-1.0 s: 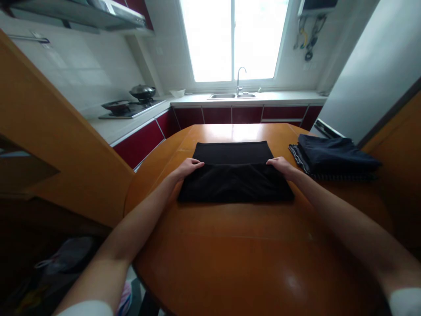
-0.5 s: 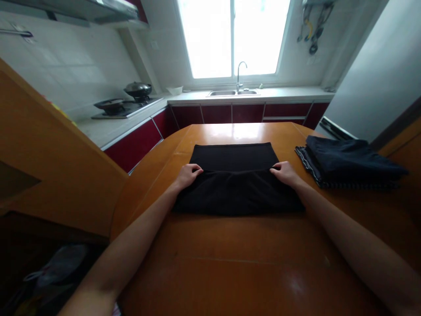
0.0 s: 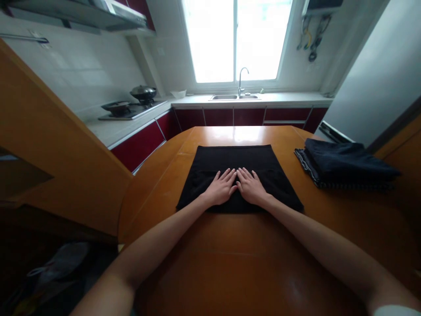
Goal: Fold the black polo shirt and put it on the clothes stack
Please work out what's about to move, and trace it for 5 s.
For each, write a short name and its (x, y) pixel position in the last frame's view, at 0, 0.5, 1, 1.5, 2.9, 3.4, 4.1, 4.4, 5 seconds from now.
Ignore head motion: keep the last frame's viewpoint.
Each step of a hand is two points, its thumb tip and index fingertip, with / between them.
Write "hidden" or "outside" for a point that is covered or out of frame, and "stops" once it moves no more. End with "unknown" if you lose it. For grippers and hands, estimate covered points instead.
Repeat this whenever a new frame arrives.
left hand: (238, 186)/(239, 173) (207, 180)/(205, 170) (225, 186)/(226, 173) unknown
right hand: (237, 181)/(236, 170) (263, 179)/(268, 169) (259, 179)/(258, 167) (245, 189)/(247, 175) (256, 179)/(261, 171) (256, 179)/(260, 171) (256, 180)/(261, 171) (247, 186)/(244, 174) (246, 185)/(247, 173)

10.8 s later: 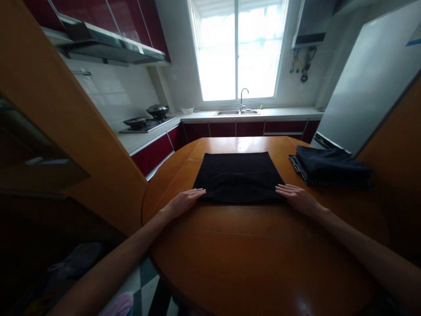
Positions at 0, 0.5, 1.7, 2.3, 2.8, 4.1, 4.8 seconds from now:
black polo shirt: (239, 177) (239, 202) (238, 183) (238, 184) (236, 185) (241, 185) (241, 190)
left hand: (196, 198)/(207, 193) (180, 236)/(196, 227) (204, 170)/(203, 170) (234, 178)/(233, 171) (205, 172)/(204, 171) (200, 195)/(205, 194) (244, 186)/(246, 177)
right hand: (286, 196)/(273, 192) (311, 233)/(295, 225) (269, 165)/(269, 166) (239, 176)/(240, 169) (263, 168)/(264, 168) (293, 193)/(287, 194) (245, 185)/(243, 175)

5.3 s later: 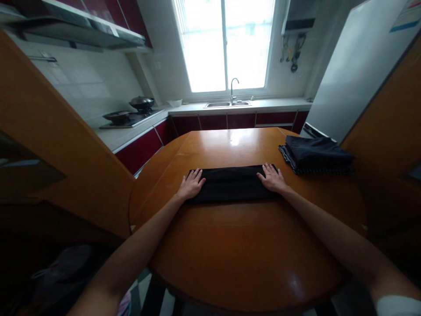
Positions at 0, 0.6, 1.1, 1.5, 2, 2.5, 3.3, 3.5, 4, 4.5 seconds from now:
black polo shirt: (232, 184) (236, 184) (233, 184) (234, 183) (240, 182) (246, 180) (222, 186) stops
left hand: (204, 178)/(201, 170) (242, 185)/(241, 174) (247, 195)/(250, 182) (247, 195)/(251, 183) (238, 181)/(236, 169) (247, 175)/(244, 166) (209, 178)/(211, 168) (210, 178)/(209, 167) (207, 186)/(206, 172) (220, 175)/(224, 166)
right hand: (258, 173)/(263, 166) (244, 189)/(243, 177) (275, 174)/(279, 170) (272, 175)/(273, 174) (275, 161)/(271, 165) (266, 143)/(264, 149) (228, 161)/(227, 161) (232, 162)/(232, 166) (230, 164)/(230, 166) (230, 166)/(231, 167)

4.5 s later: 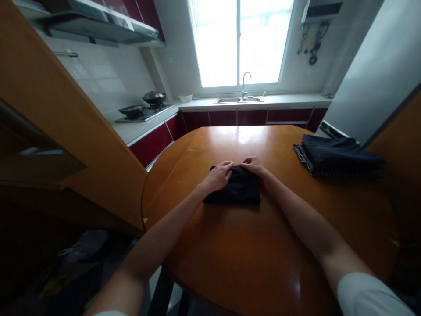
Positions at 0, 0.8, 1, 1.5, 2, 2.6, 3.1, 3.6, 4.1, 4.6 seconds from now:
black polo shirt: (233, 185) (233, 185) (235, 185) (235, 184) (232, 184) (231, 184) (241, 172) (345, 138) (371, 124) (343, 145)
left hand: (231, 173)/(235, 164) (232, 186)/(234, 175) (232, 195)/(235, 182) (230, 177)/(230, 169) (211, 169)/(208, 164) (218, 178)/(212, 164) (226, 168)/(223, 157) (296, 140)/(297, 126) (328, 124)/(331, 109) (318, 140)/(311, 133)
right hand: (240, 164)/(242, 165) (234, 179)/(233, 169) (245, 178)/(244, 166) (251, 167)/(251, 159) (256, 166)/(256, 163) (245, 171)/(251, 178) (254, 163)/(257, 164) (367, 139)/(365, 137) (398, 111)/(393, 115) (354, 131)/(356, 136)

